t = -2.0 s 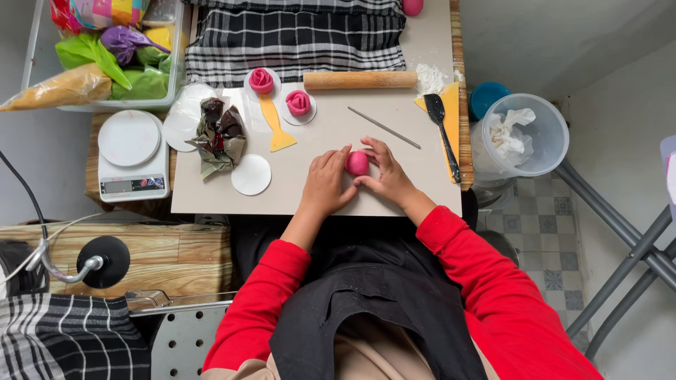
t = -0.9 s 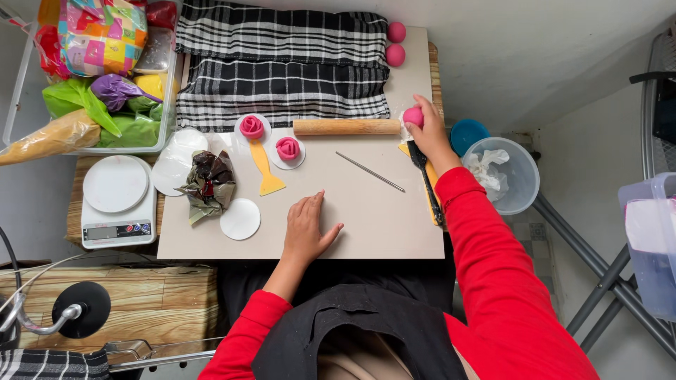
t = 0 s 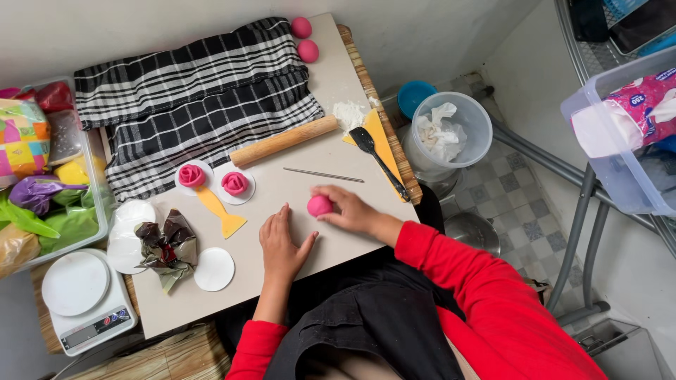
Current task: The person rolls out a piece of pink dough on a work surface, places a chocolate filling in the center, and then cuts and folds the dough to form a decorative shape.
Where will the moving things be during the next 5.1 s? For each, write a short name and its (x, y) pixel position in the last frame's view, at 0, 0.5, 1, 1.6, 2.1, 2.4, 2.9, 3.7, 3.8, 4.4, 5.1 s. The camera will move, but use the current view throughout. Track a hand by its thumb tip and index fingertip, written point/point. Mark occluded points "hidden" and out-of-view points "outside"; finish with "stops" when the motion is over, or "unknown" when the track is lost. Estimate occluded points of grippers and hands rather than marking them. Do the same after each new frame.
pink dough piece: (319, 206) (314, 213) (313, 216) (313, 216) (315, 216) (312, 217) (310, 225) stops
wooden rolling pin: (284, 140) (284, 140) (284, 140) (284, 140) (283, 143) (288, 138) (310, 209) (314, 219) (315, 222) (317, 217) (323, 230)
left hand: (315, 233)/(286, 207) (322, 229)/(302, 209) (324, 231)/(299, 210) (321, 228)/(302, 208) (320, 228)/(304, 209) (322, 233)/(303, 203) (273, 231)/(258, 219) (284, 223)/(274, 207) (289, 231)/(278, 213) (297, 226)/(273, 204) (305, 236)/(301, 233)
right hand: (317, 220)/(314, 193) (316, 224)/(307, 200) (323, 227)/(310, 200) (328, 174)/(326, 176) (308, 145)/(301, 128) (316, 145)/(313, 126) (333, 207)/(326, 190) (329, 232)/(326, 192) (331, 244)/(330, 200) (326, 234)/(328, 192) (340, 236)/(332, 212)

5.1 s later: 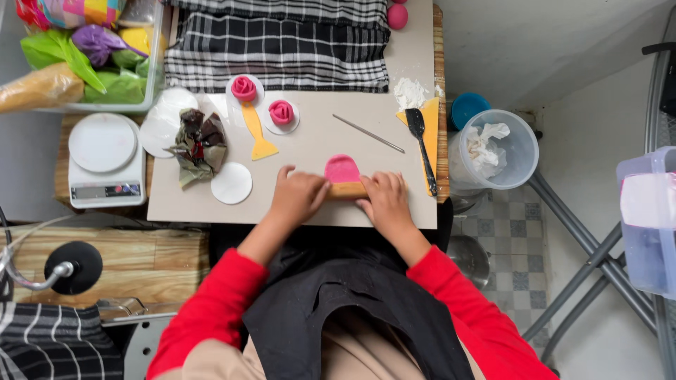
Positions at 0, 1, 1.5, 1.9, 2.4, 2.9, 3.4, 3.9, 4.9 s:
pink dough piece: (342, 171) (355, 164) (347, 168) (356, 173) (347, 178) (351, 185) (334, 182) stops
wooden rolling pin: (346, 190) (418, 169) (371, 145) (385, 172) (377, 168) (382, 175) (350, 170) (337, 166) (342, 178)
left hand: (329, 188)/(326, 185) (344, 169)/(333, 146) (340, 174)/(330, 159) (343, 166)/(350, 155) (337, 171)/(329, 147) (345, 170)/(351, 164) (294, 143)/(300, 134) (313, 148)/(311, 135) (310, 178)/(320, 149)
right hand: (358, 204)/(361, 178) (417, 189)/(430, 173) (379, 163)/(393, 144) (390, 188)/(404, 170) (383, 183)/(395, 165) (388, 190)/(399, 171) (360, 181)/(367, 161) (339, 146)/(345, 125) (343, 189)/(347, 166)

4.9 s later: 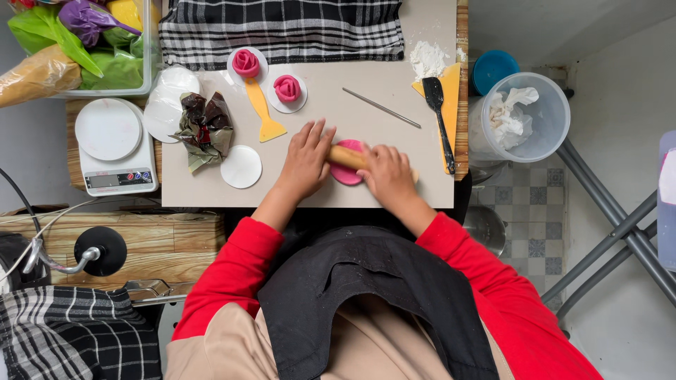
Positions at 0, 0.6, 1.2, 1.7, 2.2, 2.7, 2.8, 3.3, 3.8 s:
wooden rolling pin: (356, 160) (345, 161) (362, 167) (354, 161) (380, 130) (413, 129) (412, 129) (419, 128) (418, 129)
left hand: (323, 161)/(333, 130) (314, 188)/(316, 169) (332, 204)/(346, 188) (309, 171)/(320, 163) (331, 150)/(324, 132) (357, 152)/(356, 148) (364, 154)/(362, 149) (333, 153)/(329, 136) (348, 150)/(352, 128)
right hand: (358, 171)/(361, 145) (359, 154)/(346, 147) (380, 177)/(363, 173) (369, 161)/(377, 146) (403, 131)/(388, 151) (424, 139)/(400, 153) stops

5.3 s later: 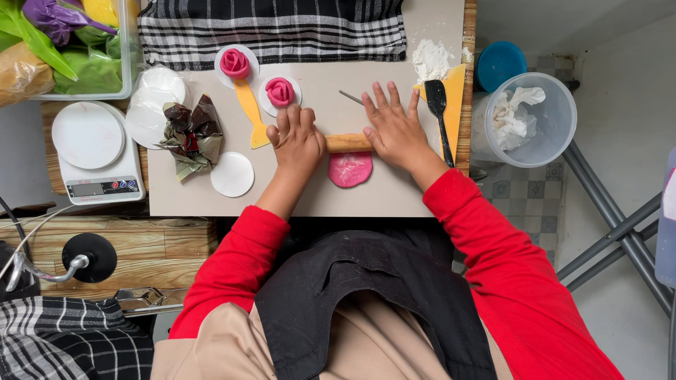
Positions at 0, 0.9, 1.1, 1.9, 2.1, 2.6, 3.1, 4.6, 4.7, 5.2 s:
wooden rolling pin: (352, 142) (367, 158) (364, 170) (385, 152) (397, 142) (361, 166) (369, 166) (377, 186) (366, 181) (366, 184)
left hand: (312, 131)/(310, 123) (359, 132)/(340, 125) (364, 146)/(348, 136) (390, 104)/(374, 91) (387, 131)/(366, 106) (347, 201)/(339, 175) (348, 203)/(348, 177) (345, 208)/(357, 196) (335, 187)/(333, 164) (347, 199)/(334, 171)
right hand: (365, 129)/(363, 96) (367, 179)/(376, 151) (367, 193)/(377, 171) (389, 166)/(399, 160) (402, 159)/(409, 139) (375, 159)/(370, 146) (336, 138)/(321, 106) (382, 201)/(387, 167) (372, 197)/(380, 162) (374, 205)/(366, 171)

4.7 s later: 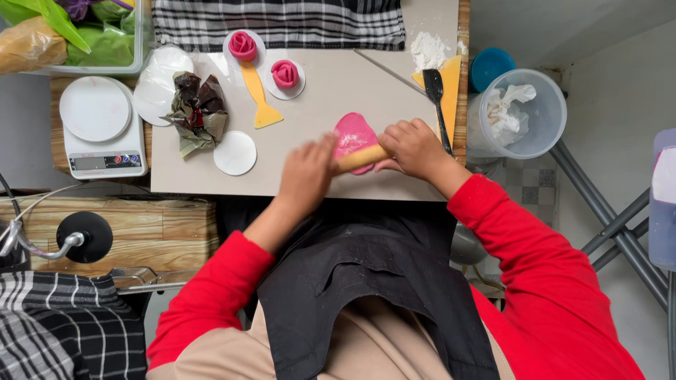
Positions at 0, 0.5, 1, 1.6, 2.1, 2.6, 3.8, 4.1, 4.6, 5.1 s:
wooden rolling pin: (367, 156) (366, 160) (370, 177) (347, 166) (362, 151) (364, 150) (365, 147) (381, 153) (375, 124) (352, 133)
left hand: (336, 163)/(336, 137) (348, 176)/(335, 148) (337, 170)/(344, 159) (316, 176)/(332, 140) (329, 180)/(331, 161) (342, 187)/(338, 153) (360, 132)/(361, 111) (381, 126)/(377, 106) (353, 144)/(345, 113) (339, 177)/(332, 159)
right hand: (372, 172)/(380, 139) (375, 179)/(367, 148) (384, 194)/(387, 172) (358, 192)/(364, 162) (377, 142)/(368, 137) (343, 116)/(329, 88) (360, 170)/(375, 153) (380, 164)/(393, 155) (391, 132)/(390, 109) (358, 134)/(341, 114)

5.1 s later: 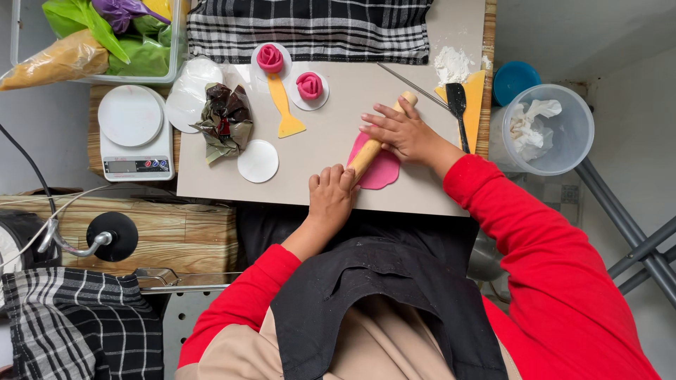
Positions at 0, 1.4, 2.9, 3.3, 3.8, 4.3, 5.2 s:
wooden rolling pin: (373, 147) (362, 135) (347, 180) (368, 167) (344, 161) (385, 167) (383, 174)
left hand: (358, 190)/(352, 172) (336, 152)/(322, 151) (331, 155)/(337, 145) (382, 127)/(385, 115) (334, 134)/(345, 119) (360, 171)/(344, 160) (355, 172)/(349, 136)
right hand: (379, 148)/(363, 128) (352, 103)/(367, 96) (365, 214)/(355, 189) (365, 200)/(376, 161) (343, 207)/(336, 174) (411, 171)/(395, 163) (371, 144)/(384, 107)

